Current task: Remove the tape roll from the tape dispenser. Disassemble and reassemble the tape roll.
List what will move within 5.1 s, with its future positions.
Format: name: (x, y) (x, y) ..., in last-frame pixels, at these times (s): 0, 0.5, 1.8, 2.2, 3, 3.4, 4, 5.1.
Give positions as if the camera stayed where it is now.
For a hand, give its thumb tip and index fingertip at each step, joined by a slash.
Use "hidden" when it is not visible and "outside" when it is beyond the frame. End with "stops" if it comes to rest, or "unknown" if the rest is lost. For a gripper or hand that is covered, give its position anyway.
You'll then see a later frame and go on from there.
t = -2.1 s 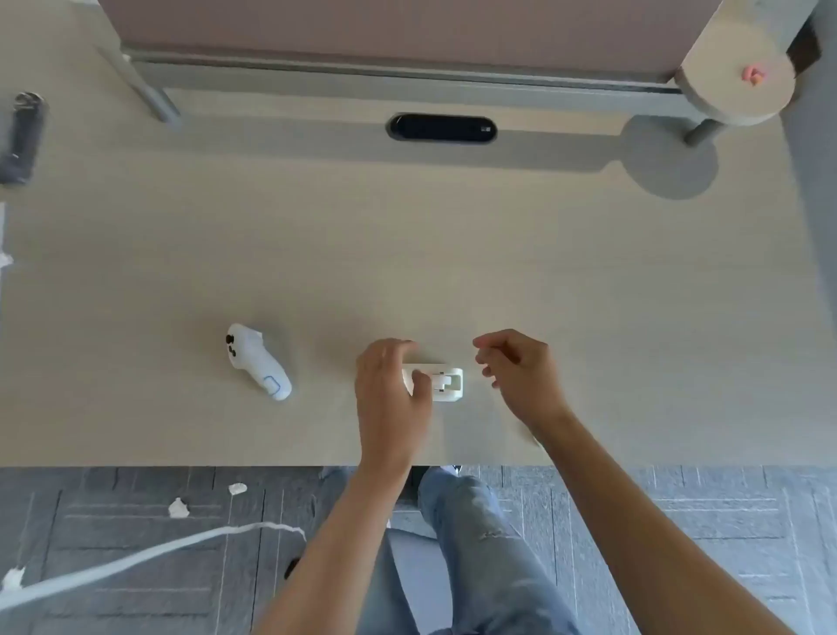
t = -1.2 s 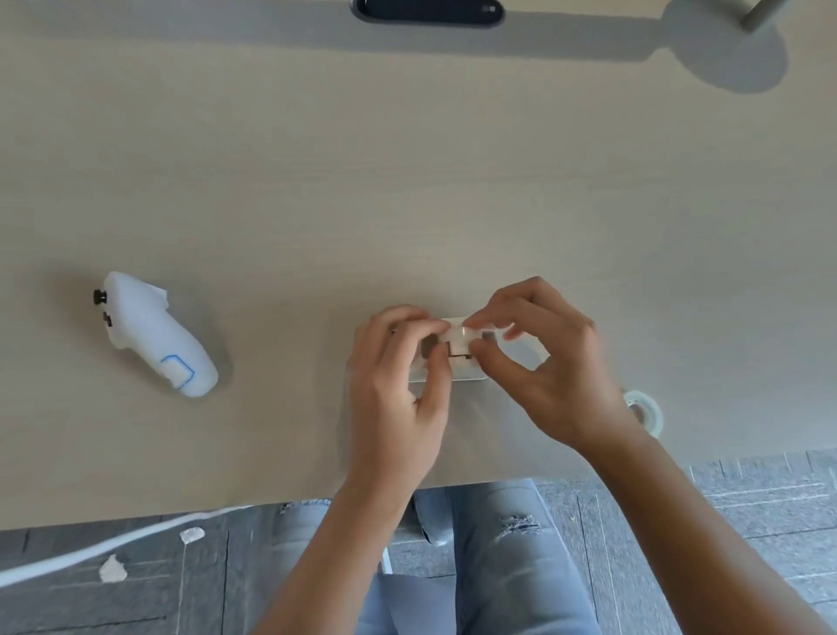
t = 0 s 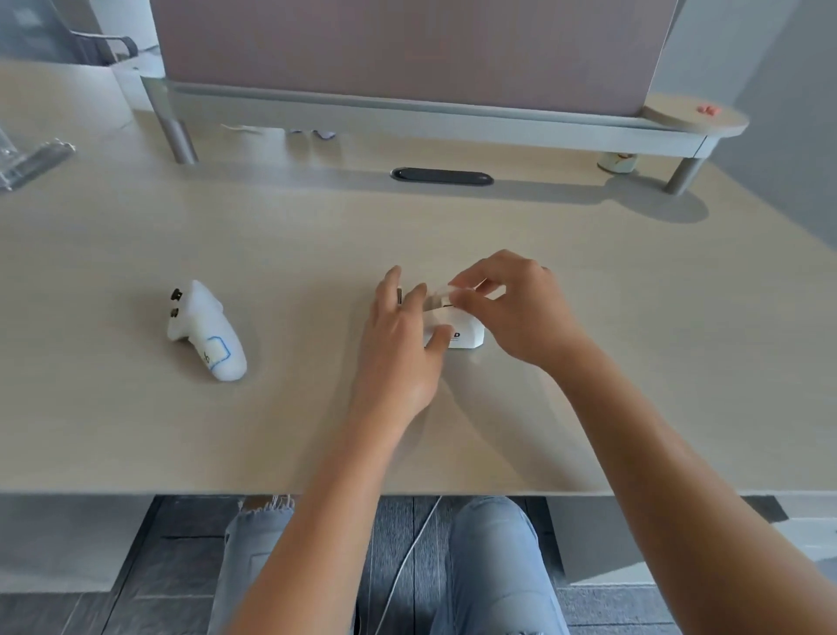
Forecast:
clear tape roll: (652, 434) (652, 434) (652, 434) (652, 434) (652, 434) (650, 438) (605, 373) (587, 370)
white empty tape core ring: (445, 297) (460, 297) (577, 332) (591, 361) (587, 377) (594, 380) stops
small white plastic spindle: (447, 300) (461, 297) (622, 325) (621, 350) (628, 353) (652, 362) (660, 353) (593, 367)
left hand: (441, 326)/(421, 286) (443, 323)/(417, 280) (560, 336)/(565, 331) (570, 363)/(575, 358) (580, 365)/(565, 347) (665, 458)/(664, 417) (589, 360)/(617, 373) (576, 374)/(611, 366)
right hand: (455, 292)/(452, 291) (472, 283)/(468, 289) (622, 334)/(627, 331) (630, 359)/(625, 352) (638, 355)/(636, 346) (663, 370)/(660, 357) (672, 364)/(662, 349) (604, 381)/(602, 351)

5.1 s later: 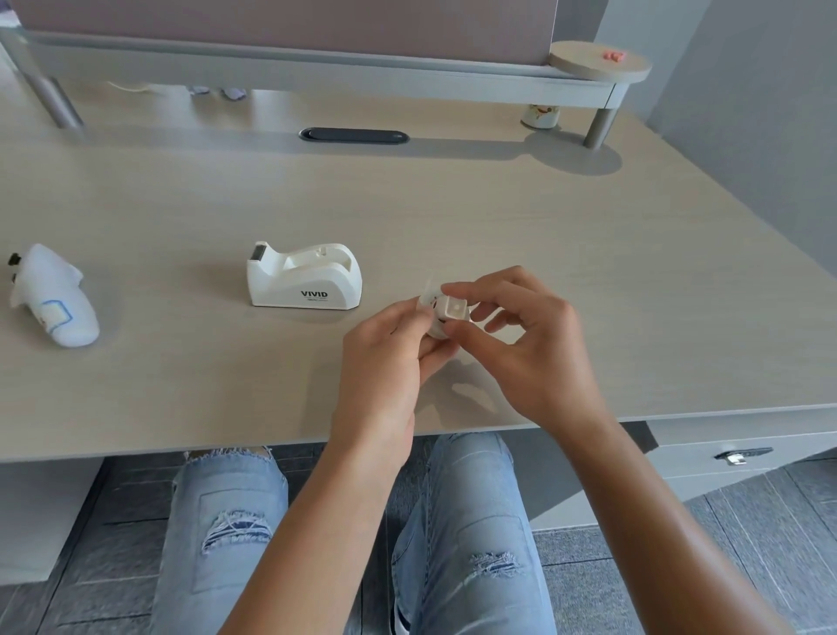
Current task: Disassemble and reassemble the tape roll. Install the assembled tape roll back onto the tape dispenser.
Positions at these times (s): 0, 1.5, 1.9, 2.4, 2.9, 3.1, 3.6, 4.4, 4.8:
clear tape roll: (439, 312) (455, 316) (459, 322) (459, 320) (450, 322) (457, 298) (409, 307) (346, 235) (340, 246)
small white plastic spindle: (451, 309) (456, 317) (459, 322) (459, 320) (451, 323) (455, 301) (404, 309) (339, 234) (334, 248)
left hand: (427, 315)/(455, 304) (446, 316)/(454, 306) (449, 320)/(455, 312) (450, 319)/(456, 314) (425, 299)/(431, 310) (414, 292)/(415, 284) (382, 301)/(387, 294) (270, 277)/(255, 230) (262, 279)/(259, 236)
right hand: (451, 320)/(448, 290) (469, 318)/(464, 309) (477, 323)/(470, 315) (476, 317)/(471, 312) (460, 337)/(458, 303) (470, 304)/(465, 300) (418, 308)/(411, 300) (340, 241)/(348, 226) (341, 252)/(340, 237)

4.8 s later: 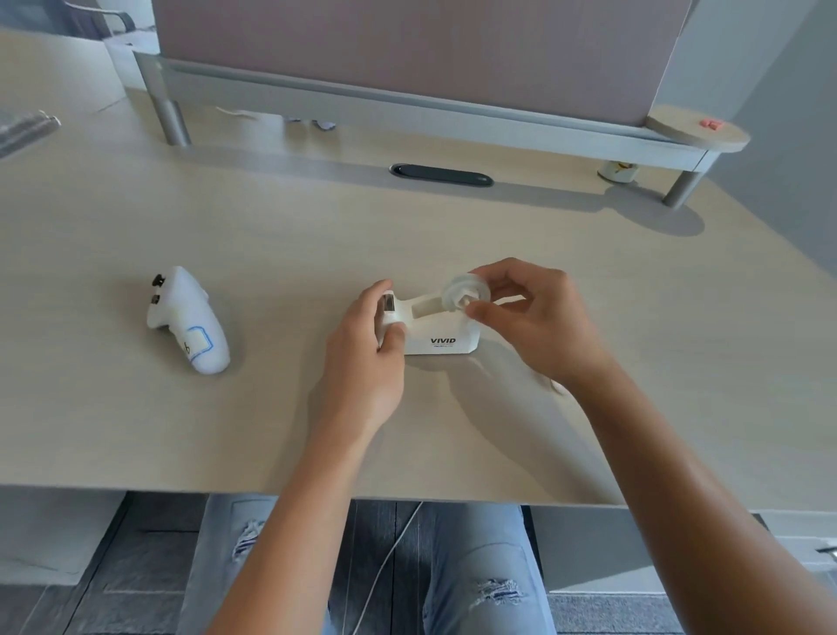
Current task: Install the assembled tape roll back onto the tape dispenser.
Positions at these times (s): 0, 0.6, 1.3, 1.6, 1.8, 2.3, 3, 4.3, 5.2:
clear tape roll: (466, 296) (452, 299) (442, 302) (443, 301) (440, 303) (435, 299) (440, 299) stops
small white plastic spindle: (466, 300) (452, 304) (448, 308) stops
left hand: (391, 323)/(390, 280) (389, 323)/(384, 276) (389, 323)/(385, 275) (389, 324)/(383, 277) (389, 323)/(385, 277) (385, 324)/(382, 278) (387, 324)/(381, 277) (401, 307)/(408, 280) (406, 286)/(419, 308)
right hand: (472, 305)/(472, 289) (464, 296)/(459, 290) (461, 296)/(457, 290) (461, 295)/(452, 287) (456, 297)/(446, 294) (449, 293)/(441, 298) (454, 289)/(443, 289) (464, 300)/(452, 294) (462, 299)/(455, 294)

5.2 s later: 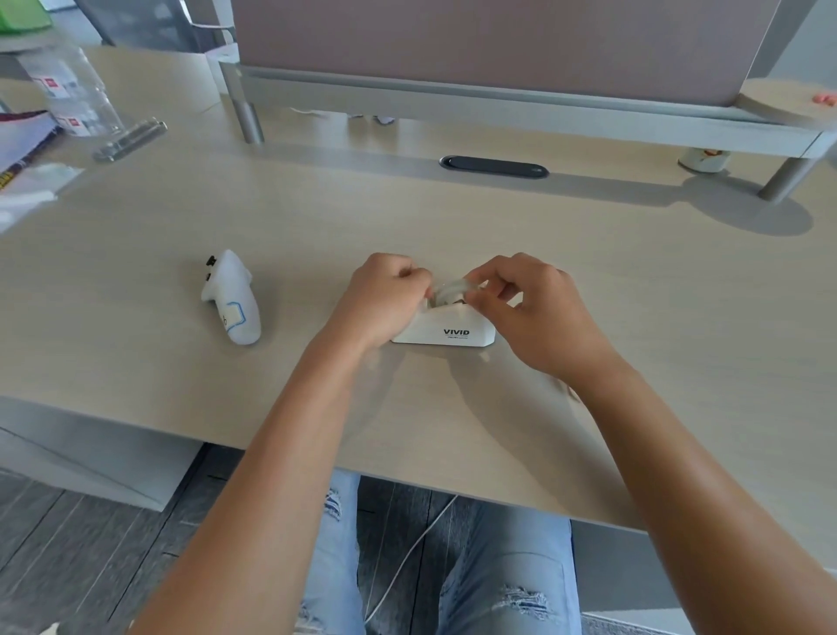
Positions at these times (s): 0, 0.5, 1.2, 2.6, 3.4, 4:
left hand: (419, 276)/(429, 298) (404, 263)/(407, 286) (367, 263)/(379, 289) (366, 300)/(368, 305) (405, 317)/(404, 296) (415, 326)/(402, 311)
right hand: (474, 291)/(469, 286) (458, 286)/(456, 288) (449, 288)/(444, 283) (451, 287)/(442, 282) (448, 286)/(441, 282) (454, 294)/(448, 279)

